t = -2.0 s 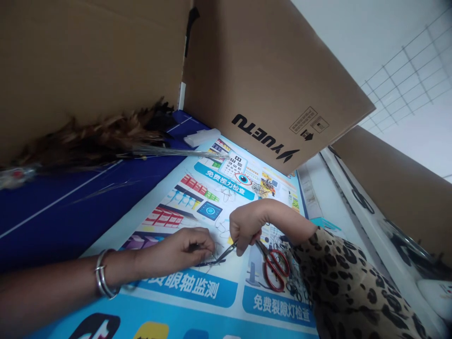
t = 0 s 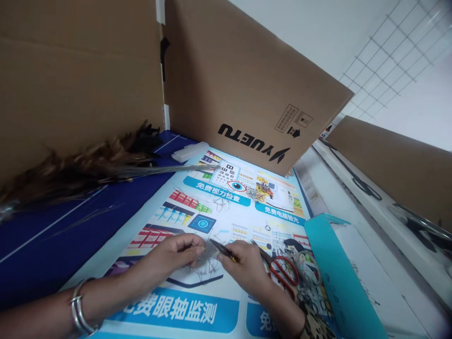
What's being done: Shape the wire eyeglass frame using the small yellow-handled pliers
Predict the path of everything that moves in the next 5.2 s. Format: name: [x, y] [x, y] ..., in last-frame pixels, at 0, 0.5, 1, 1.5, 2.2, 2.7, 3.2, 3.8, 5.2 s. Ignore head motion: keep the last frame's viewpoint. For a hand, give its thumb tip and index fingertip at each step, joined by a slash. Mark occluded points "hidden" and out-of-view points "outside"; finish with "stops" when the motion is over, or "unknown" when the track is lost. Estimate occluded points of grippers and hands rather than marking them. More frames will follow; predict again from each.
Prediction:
right hand: [221, 256]/[226, 266] [223, 253]/[224, 258] [226, 256]/[226, 256] [226, 258]/[226, 257] [226, 260]/[228, 259] [224, 258]/[228, 259] [223, 256]/[227, 258] [220, 262]/[224, 262] [221, 262]/[224, 264]

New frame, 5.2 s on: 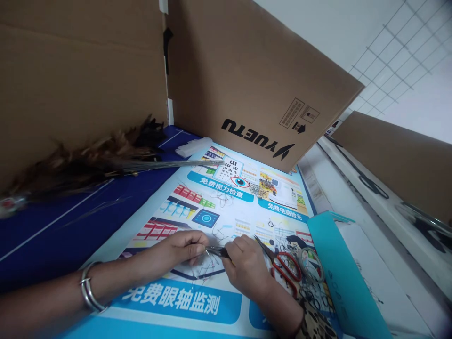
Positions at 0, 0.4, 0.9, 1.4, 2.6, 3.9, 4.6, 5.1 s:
small yellow-handled pliers: [225, 252] [223, 254] [226, 254] [226, 255] [224, 254] [233, 251] [229, 253] [221, 265]
left hand: [210, 246]/[199, 255] [209, 247]/[199, 256] [210, 244]/[201, 253] [209, 245]/[200, 255] [209, 246]/[200, 255] [210, 234]/[204, 243] [213, 235]/[204, 245] [213, 241]/[204, 252]
right hand: [225, 256]/[227, 258] [225, 258]/[227, 259] [223, 257]/[226, 261] [221, 258]/[225, 259] [224, 259]/[227, 258] [223, 252]/[227, 258] [219, 258]/[222, 248] [221, 263]/[216, 261]

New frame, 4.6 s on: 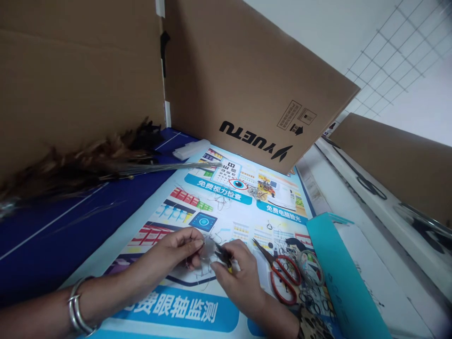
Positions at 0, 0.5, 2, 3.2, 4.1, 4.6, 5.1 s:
small yellow-handled pliers: [226, 258] [218, 270] [232, 250] [229, 251] [231, 255] [225, 259] [224, 256]
left hand: [209, 239]/[200, 250] [209, 245]/[200, 258] [207, 250]/[205, 254] [207, 251]/[205, 255] [208, 256]/[203, 257] [206, 247]/[202, 251] [208, 247]/[201, 253]
right hand: [216, 263]/[219, 253] [218, 269]/[212, 267] [222, 253]/[220, 261] [219, 258]/[222, 267] [220, 260]/[221, 260] [237, 258]/[230, 246] [233, 254]/[227, 245]

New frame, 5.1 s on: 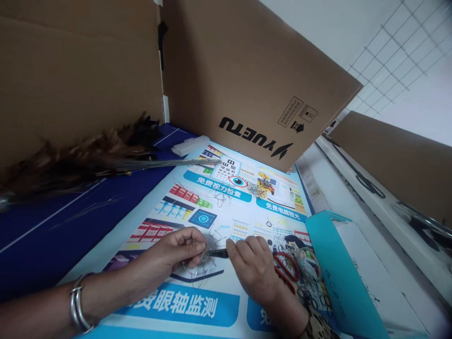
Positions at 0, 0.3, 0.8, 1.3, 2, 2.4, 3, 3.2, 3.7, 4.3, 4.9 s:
small yellow-handled pliers: [225, 253] [228, 254] [227, 257] [226, 256] [225, 258] [227, 257] [223, 264] stops
left hand: [208, 244]/[201, 250] [208, 244]/[202, 250] [207, 247]/[210, 250] [208, 251]/[209, 250] [207, 246]/[204, 254] [205, 243]/[200, 254] [204, 246]/[201, 255] [203, 247]/[200, 257] stops
right hand: [233, 251]/[227, 242] [227, 254]/[224, 251] [218, 265]/[225, 274] [217, 266]/[222, 274] [215, 266]/[222, 275] [218, 263]/[229, 275] [217, 272]/[222, 276] [217, 271]/[223, 276] [216, 271]/[224, 277] [214, 273]/[223, 278] [217, 271]/[223, 274]

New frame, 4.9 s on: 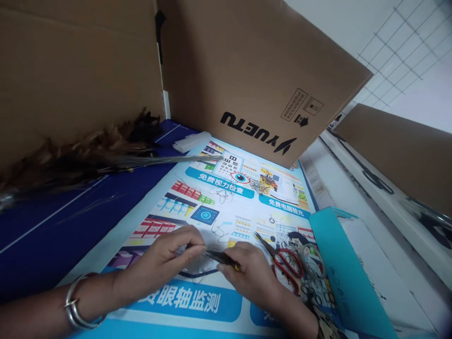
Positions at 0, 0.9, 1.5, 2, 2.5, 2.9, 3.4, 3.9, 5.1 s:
right hand: [220, 268]/[225, 270] [217, 268]/[222, 271] [218, 267]/[224, 272] [217, 265]/[226, 272] [217, 264]/[223, 270] [219, 264]/[222, 265] [229, 257]/[227, 247] [234, 255]/[230, 243] [230, 259]/[229, 254]

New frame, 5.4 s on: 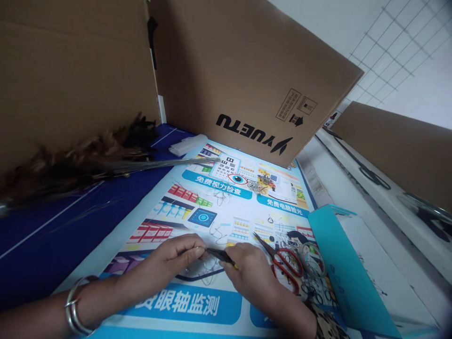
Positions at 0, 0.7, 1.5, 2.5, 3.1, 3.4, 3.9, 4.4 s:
small yellow-handled pliers: [225, 257] [225, 257] [228, 253] [238, 238] [232, 231] [231, 230] [235, 238] [242, 239]
wire eyeglass frame: [203, 253] [203, 252] [204, 247] [199, 235] stops
left hand: [205, 247]/[200, 263] [205, 247]/[201, 261] [204, 242]/[204, 257] [192, 226]/[189, 241] [192, 225]/[191, 239] [192, 225]/[191, 239] [191, 226]/[188, 242] [192, 226]/[186, 243]
right hand: [224, 264]/[227, 265] [223, 263]/[224, 262] [222, 258]/[225, 260] [244, 239]/[243, 242] [240, 233]/[238, 234] [239, 233]/[237, 235] [242, 237]/[241, 242] [248, 240]/[248, 245]

